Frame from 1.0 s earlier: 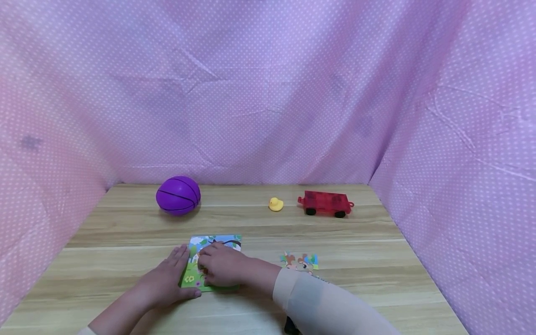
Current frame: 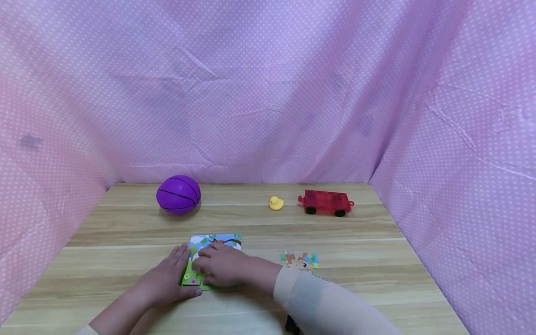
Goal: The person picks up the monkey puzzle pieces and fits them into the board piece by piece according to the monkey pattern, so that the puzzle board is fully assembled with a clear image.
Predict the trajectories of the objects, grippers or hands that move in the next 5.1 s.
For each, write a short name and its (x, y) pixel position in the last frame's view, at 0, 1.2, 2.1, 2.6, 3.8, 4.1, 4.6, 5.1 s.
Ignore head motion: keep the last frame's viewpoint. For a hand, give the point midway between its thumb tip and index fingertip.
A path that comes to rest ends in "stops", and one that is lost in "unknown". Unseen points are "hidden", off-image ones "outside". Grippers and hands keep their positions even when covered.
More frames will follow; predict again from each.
puzzle piece with monkey face: (291, 262) (291, 262) (291, 262) (291, 262) (281, 258) (266, 253) (234, 255) (218, 261)
right hand: (192, 279) (200, 286) (212, 274) (256, 247) (273, 253) (257, 244) (226, 249) (212, 256)

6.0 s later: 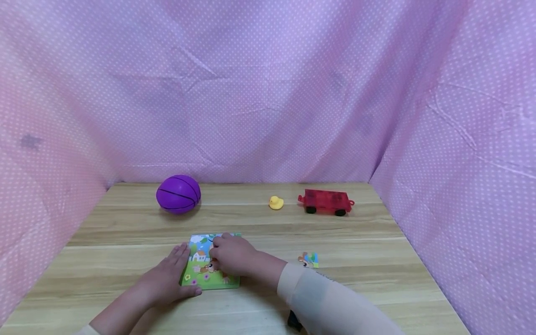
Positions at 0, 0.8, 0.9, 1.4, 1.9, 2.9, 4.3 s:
green edge puzzle piece with pink flower: (290, 289) (290, 289) (290, 289) (290, 289) (290, 289) (264, 280) (211, 276)
right hand: (209, 267) (211, 278) (213, 275) (242, 252) (285, 290) (260, 278) (205, 275)

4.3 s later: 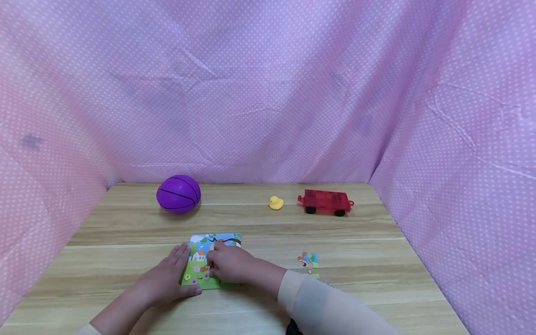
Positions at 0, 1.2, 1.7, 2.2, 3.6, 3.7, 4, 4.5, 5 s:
puzzle piece with monkey eye and blue sky: (310, 261) (310, 261) (310, 261) (310, 261) (310, 261) (307, 262) (308, 261) (308, 262) (290, 252)
right hand: (205, 275) (203, 286) (207, 297) (206, 301) (302, 254) (307, 261) (308, 264) (308, 264) (290, 252)

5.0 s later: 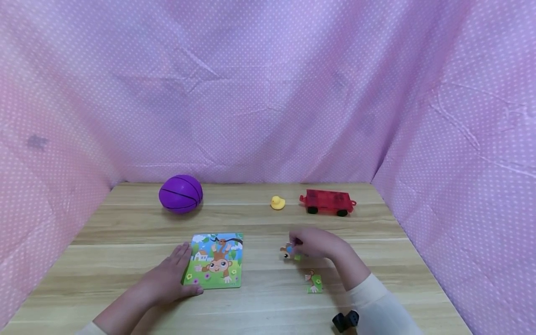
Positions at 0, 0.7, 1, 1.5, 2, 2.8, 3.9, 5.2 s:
puzzle piece with monkey eye and blue sky: (291, 252) (241, 252) (231, 253) (230, 255) (231, 258) stops
green corner puzzle piece with monkey hand: (314, 283) (314, 283) (314, 283) (314, 283) (314, 283) (314, 283) (314, 283) (304, 277)
right hand: (291, 252) (239, 250) (227, 254) (224, 258) (223, 260) (225, 271) (254, 263) (302, 278)

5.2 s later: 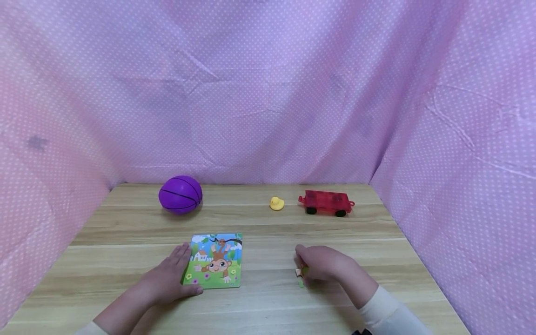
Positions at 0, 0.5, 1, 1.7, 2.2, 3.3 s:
green corner puzzle piece with monkey hand: (302, 275) (282, 267) (246, 266) (233, 273) (230, 277) (230, 277)
right hand: (301, 277) (276, 270) (243, 262) (224, 272) (223, 279) (232, 297)

